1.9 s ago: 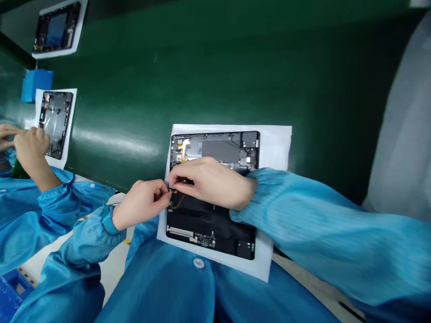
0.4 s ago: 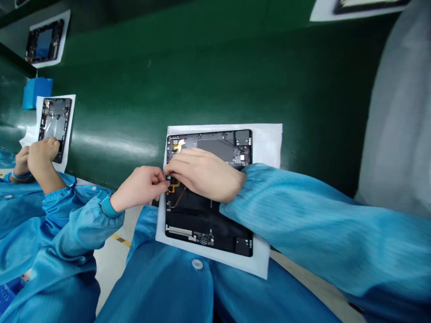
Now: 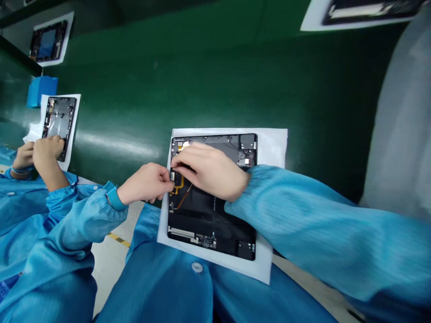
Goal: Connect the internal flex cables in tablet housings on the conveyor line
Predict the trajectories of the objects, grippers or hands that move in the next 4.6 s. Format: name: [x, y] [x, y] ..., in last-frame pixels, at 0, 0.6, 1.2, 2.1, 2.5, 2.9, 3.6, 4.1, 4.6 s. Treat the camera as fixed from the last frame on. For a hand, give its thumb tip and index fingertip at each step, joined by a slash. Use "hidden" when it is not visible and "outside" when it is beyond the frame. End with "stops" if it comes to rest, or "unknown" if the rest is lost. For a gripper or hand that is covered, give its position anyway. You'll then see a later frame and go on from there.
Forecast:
black tablet housing on white sheet: [213, 196] [211, 196] [211, 196] [211, 195] [211, 196] [207, 197] [109, 130] [107, 121] [107, 121]
black tablet housing on white sheet: [372, 10] [372, 10] [372, 10] [372, 10] [372, 10] [372, 10] [261, 33] [207, 45] [217, 200]
left hand: [168, 187]/[166, 190] [173, 177]/[166, 182] [170, 170]/[166, 176] [174, 158]/[176, 164] [173, 170]/[163, 176] [178, 226]/[170, 234] [96, 154]/[90, 152] [145, 167]/[142, 158] [190, 178]/[184, 178]
right hand: [176, 167]/[173, 171] [176, 162]/[173, 168] [179, 160]/[174, 165] [198, 161]/[199, 168] [198, 164]/[200, 173] [203, 134]/[195, 133] unknown

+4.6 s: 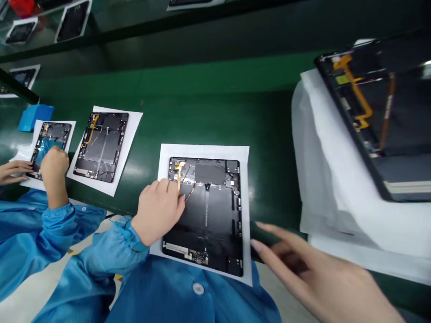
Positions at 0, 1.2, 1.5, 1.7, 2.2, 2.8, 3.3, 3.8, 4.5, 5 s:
black tablet housing on white sheet: [204, 214] [206, 210] [208, 209] [208, 207] [208, 207] [209, 204] [209, 203] [209, 205] stops
left hand: [180, 196]/[175, 196] [168, 186]/[167, 187] [167, 185]/[166, 185] [167, 183]/[166, 185] [173, 179]/[172, 181] [174, 178]/[173, 181] [171, 179]/[172, 181] [169, 183]/[170, 184] [171, 178]/[171, 183] [174, 176]/[176, 183]

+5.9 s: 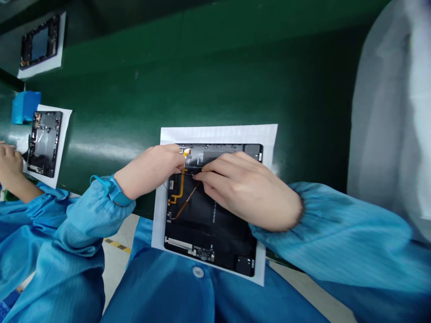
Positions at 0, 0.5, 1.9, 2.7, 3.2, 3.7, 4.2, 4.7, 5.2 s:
left hand: [178, 167]/[177, 173] [187, 172]/[189, 179] [175, 165]/[176, 161] [167, 201]/[162, 209] [167, 203]/[162, 212] [168, 201]/[162, 209] [168, 191]/[164, 200] [171, 181]/[168, 188] [171, 179]/[166, 186]
right hand: [202, 178]/[198, 181] [202, 178]/[200, 182] [205, 180]/[200, 182] [179, 194]/[172, 199] [178, 192]/[170, 195] [178, 183]/[171, 187] [179, 174]/[173, 178] [181, 169]/[174, 172] [183, 169]/[170, 168]

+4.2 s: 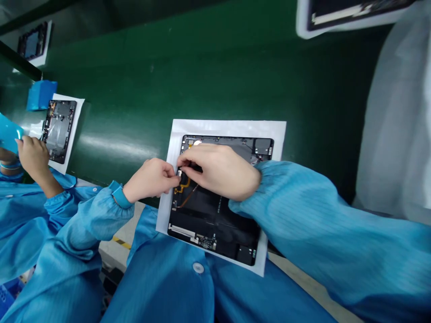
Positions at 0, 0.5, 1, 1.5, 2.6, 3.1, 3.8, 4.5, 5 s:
left hand: [174, 181]/[170, 189] [178, 171]/[174, 178] [178, 169]/[173, 176] [179, 166]/[172, 176] [180, 164]/[175, 170] [177, 161]/[176, 167] [183, 155]/[185, 162] [188, 157]/[190, 162] [189, 155]/[189, 160]
right hand: [186, 165]/[180, 168] [188, 160]/[181, 162] [191, 160]/[178, 159] [190, 158]/[180, 159] [190, 156]/[182, 159] [192, 157]/[186, 161] [207, 166]/[204, 169] [212, 165]/[212, 171] [212, 161]/[209, 167]

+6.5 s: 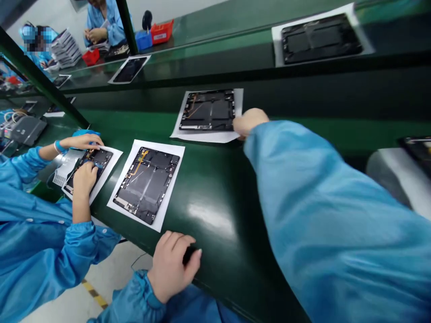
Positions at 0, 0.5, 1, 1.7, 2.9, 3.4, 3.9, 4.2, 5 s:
black tablet housing on white sheet: hidden [294, 262] [303, 307] [302, 320] [316, 317] [310, 321] outside outside [296, 310]
left hand: [199, 255]/[200, 246] [202, 234]/[215, 239] [216, 254]/[205, 254] [221, 245]/[218, 251] [208, 242]/[208, 240] [222, 227]/[216, 225] [218, 241]/[217, 240] [213, 256]/[205, 253] [209, 240]/[207, 245]

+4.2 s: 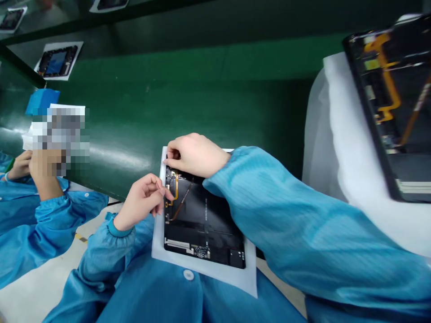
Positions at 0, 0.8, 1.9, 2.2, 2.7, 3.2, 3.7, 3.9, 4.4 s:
left hand: [164, 191]/[159, 191] [166, 182]/[163, 186] [178, 175]/[175, 179] [182, 177]/[181, 180] [186, 174]/[183, 178] [184, 179]/[183, 181] [154, 174]/[158, 171] [166, 207]/[161, 215] [165, 209]/[163, 214]
right hand: [167, 161]/[172, 162] [177, 172]/[171, 178] [196, 182]/[194, 185] [197, 181]/[194, 185] [198, 181]/[197, 187] [178, 199]/[178, 204] [176, 201]/[172, 207] [178, 200]/[172, 206] [176, 192]/[170, 197]

